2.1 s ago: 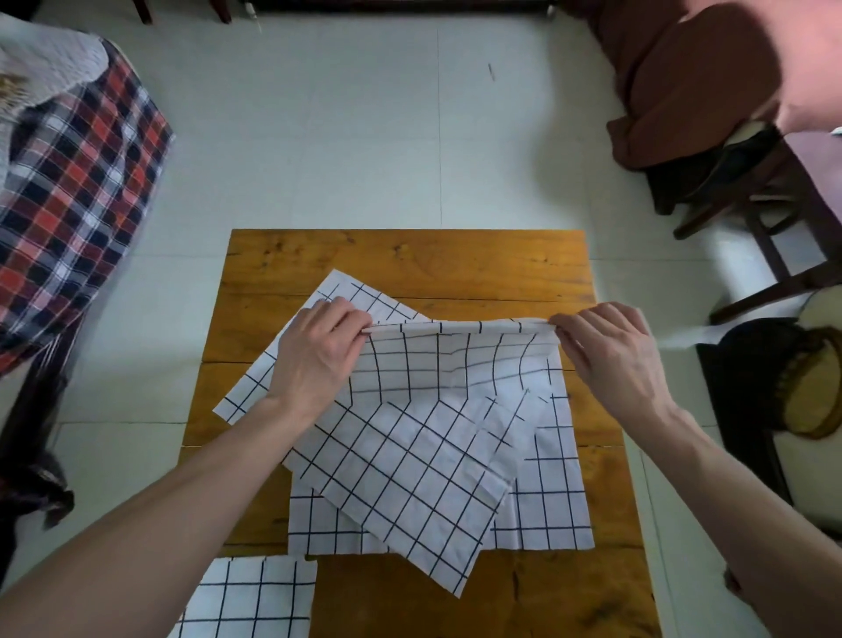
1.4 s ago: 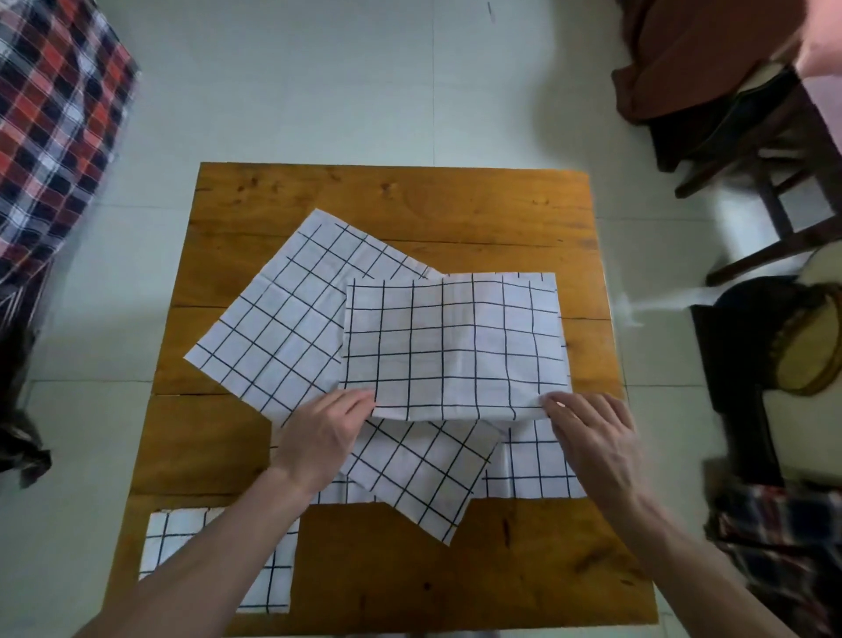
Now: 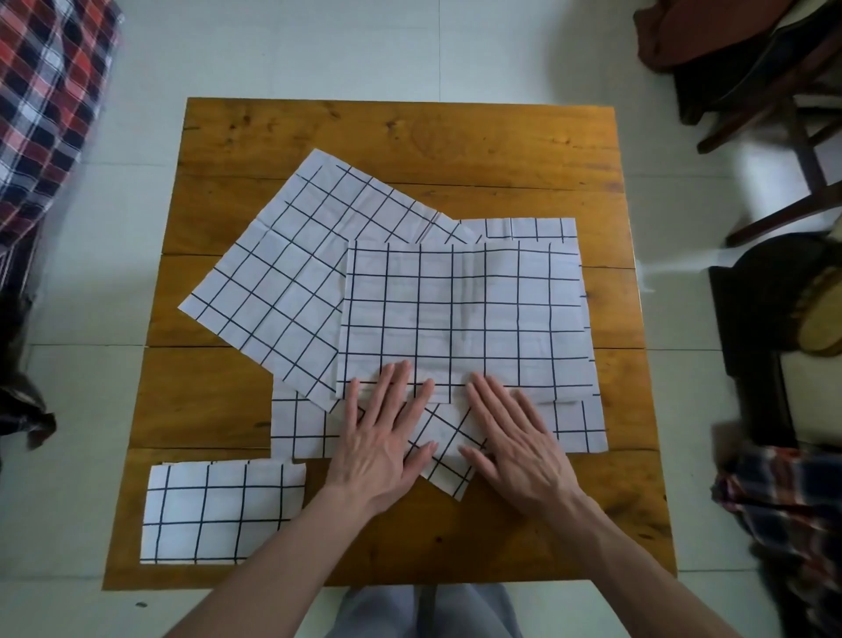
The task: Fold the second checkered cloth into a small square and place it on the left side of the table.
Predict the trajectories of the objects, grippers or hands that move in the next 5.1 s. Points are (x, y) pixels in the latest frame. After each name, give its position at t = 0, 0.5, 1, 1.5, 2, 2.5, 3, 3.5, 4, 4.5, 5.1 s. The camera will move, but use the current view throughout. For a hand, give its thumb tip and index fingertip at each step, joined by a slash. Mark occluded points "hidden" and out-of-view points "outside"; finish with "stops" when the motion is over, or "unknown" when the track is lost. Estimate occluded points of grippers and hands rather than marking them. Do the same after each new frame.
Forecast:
white checkered cloth: (464, 322) (463, 323) (463, 325) (464, 326) (466, 326) (475, 328) (464, 327) (425, 312) (414, 323) (408, 321) (400, 313)
left hand: (432, 437)/(420, 378) (437, 441)/(428, 382) (457, 430)/(456, 387) (476, 432)/(472, 391) (479, 437)/(476, 393) (443, 427)/(427, 378) (453, 443)/(445, 389) (401, 394)/(407, 375) (375, 351)/(388, 360) (352, 339)/(356, 343) (350, 345)/(330, 322)
right hand: (463, 443)/(475, 383) (527, 427)/(555, 376) (553, 392)/(579, 364) (561, 379)/(587, 389) (561, 379)/(601, 384) (574, 374)/(573, 386) (560, 367)/(549, 349) (427, 374)/(431, 329) (369, 399)/(387, 348) (458, 358)/(456, 324) (436, 375)/(447, 331)

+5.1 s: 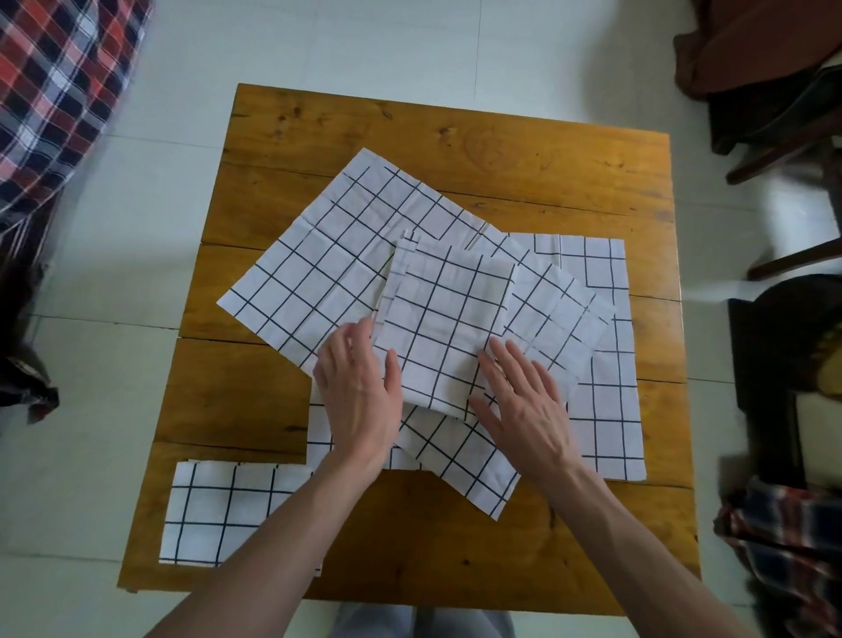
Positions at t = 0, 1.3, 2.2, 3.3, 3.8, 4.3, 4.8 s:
left hand: (391, 355)/(372, 331) (454, 458)/(455, 401) (455, 459)/(458, 400) (429, 414)/(418, 361) (430, 422)/(414, 365) (415, 396)/(417, 364) (421, 372)/(411, 332)
right hand: (476, 394)/(488, 349) (498, 381)/(493, 331) (502, 311)/(507, 283) (521, 358)/(532, 331) (454, 425)/(463, 368) (499, 385)/(516, 352) (501, 350)/(534, 355)

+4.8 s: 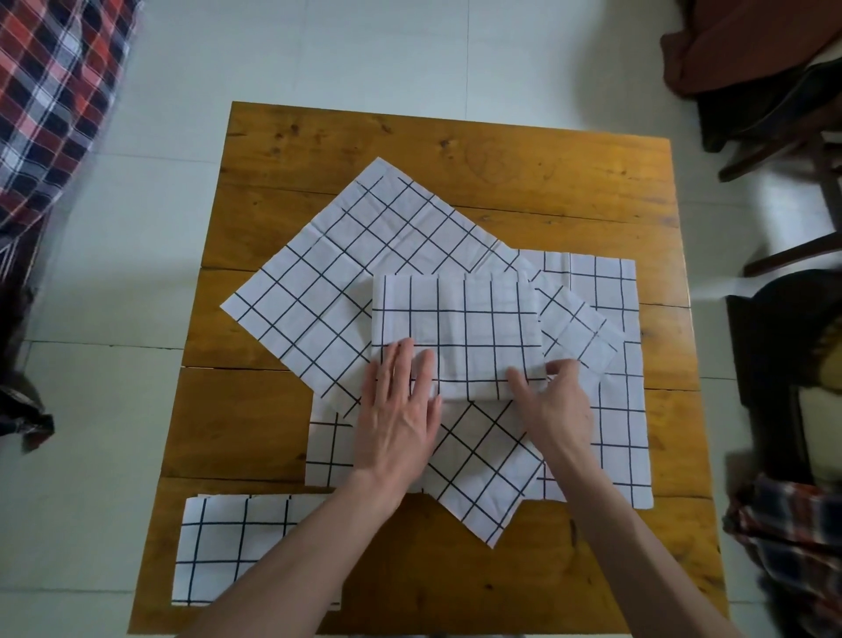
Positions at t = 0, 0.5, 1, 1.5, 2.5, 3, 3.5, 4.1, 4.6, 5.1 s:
white checkered cloth: (458, 335) (448, 329) (421, 324) (421, 328) (420, 339) (416, 336) (416, 339) (414, 340) (439, 338) (460, 341)
left hand: (434, 391)/(421, 350) (441, 414)/(439, 365) (425, 407)/(397, 370) (396, 408)/(389, 367) (411, 436)/(408, 388) (438, 449)/(428, 397) (448, 447)/(440, 403) (453, 453)/(441, 397) (433, 433)/(413, 382) (442, 422)/(422, 369)
right hand: (515, 365)/(547, 368) (491, 360)/(499, 354) (424, 387)/(420, 346) (443, 386)/(436, 347) (448, 410)/(449, 362) (453, 419)/(450, 372) (463, 387)/(451, 339) (465, 306)/(462, 281) (481, 314)/(494, 288) (519, 348)/(528, 313)

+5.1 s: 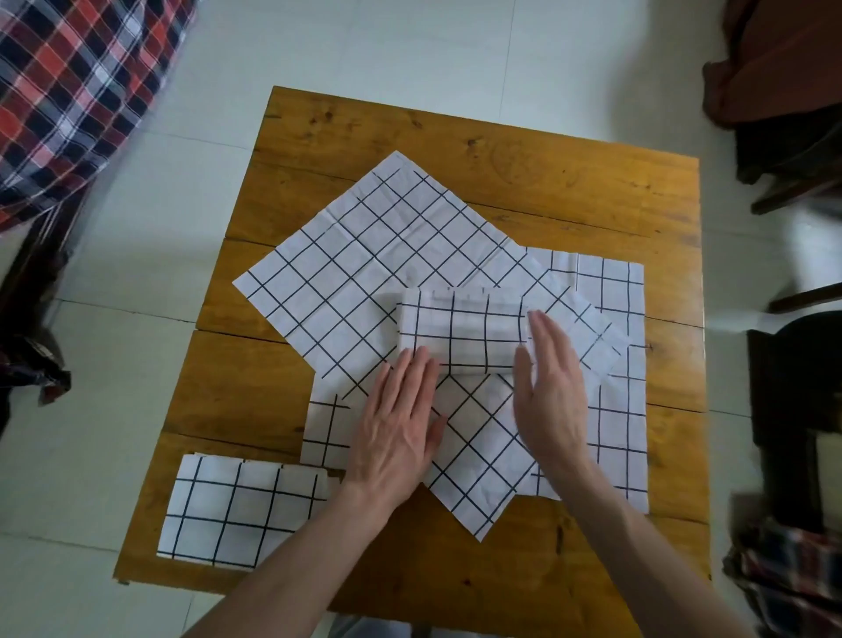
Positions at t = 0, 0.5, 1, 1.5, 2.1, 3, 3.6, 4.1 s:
white checkered cloth: (464, 333) (459, 330) (459, 331) (462, 331) (473, 317) (465, 461) (475, 397) (444, 489)
left hand: (439, 411)/(425, 357) (434, 419)/(420, 361) (437, 412)/(422, 360) (418, 336)/(383, 324) (422, 315)/(410, 293) (420, 438)/(422, 426) (434, 377)/(436, 372) (385, 453)/(384, 467)
right hand: (522, 345)/(536, 312) (437, 423)/(444, 365) (487, 403)/(505, 353) (496, 349)/(526, 311) (503, 332)/(527, 304) (489, 455)/(492, 448) (507, 387)/(515, 396) (498, 480)/(510, 500)

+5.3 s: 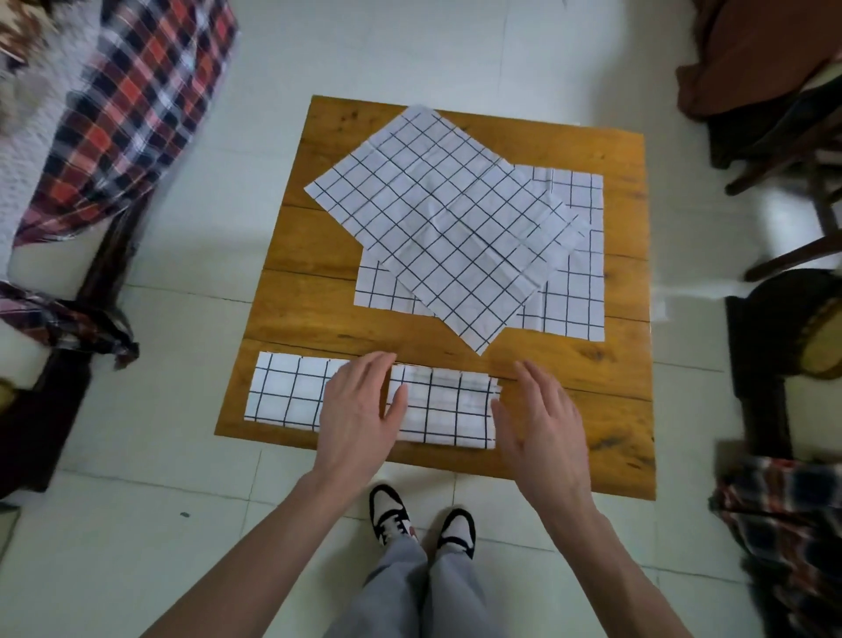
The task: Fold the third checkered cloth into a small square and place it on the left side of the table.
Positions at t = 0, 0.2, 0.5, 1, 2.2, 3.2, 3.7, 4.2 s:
left hand: (403, 383)/(391, 358) (390, 373)/(369, 335) (204, 323)/(167, 273) unknown
right hand: (497, 401)/(518, 366) (498, 384)/(529, 328) (388, 309)/(445, 209) unknown

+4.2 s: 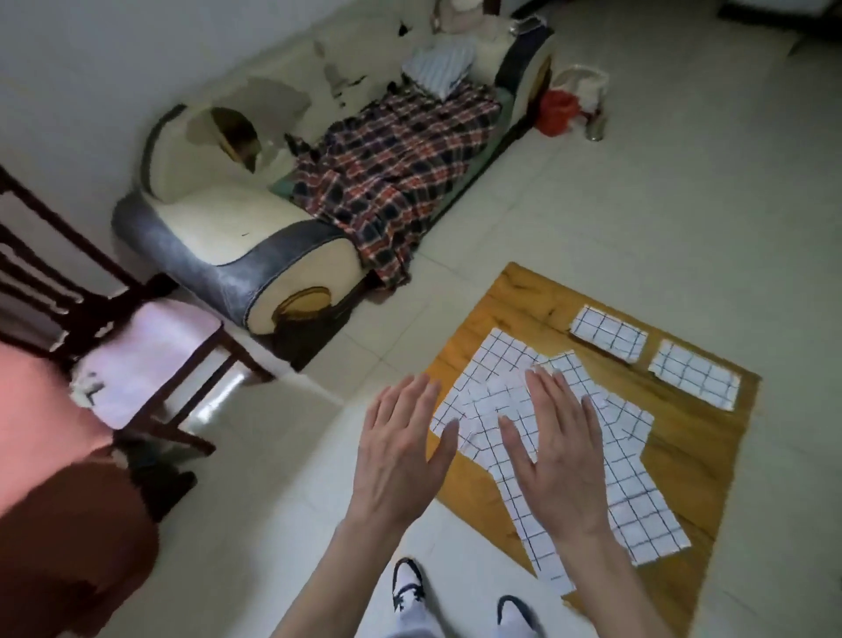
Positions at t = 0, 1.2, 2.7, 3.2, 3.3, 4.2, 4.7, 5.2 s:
white checkered cloth: (599, 474) (555, 461) (554, 471) (553, 471) (553, 472) (556, 456) (589, 404) (559, 434)
left hand: (451, 418)/(435, 383) (525, 490)/(527, 457) (521, 457)/(529, 441) (523, 455)/(522, 452) (523, 455)/(523, 454) (527, 426)/(528, 422) (546, 368)/(548, 365) (493, 439)/(509, 433)
right hand: (507, 418)/(533, 374) (560, 465)/(569, 445) (585, 488)/(592, 471) (584, 480)/(585, 480) (584, 480)/(587, 480) (590, 471)/(598, 470) (654, 424)/(656, 425) (598, 510)/(597, 489)

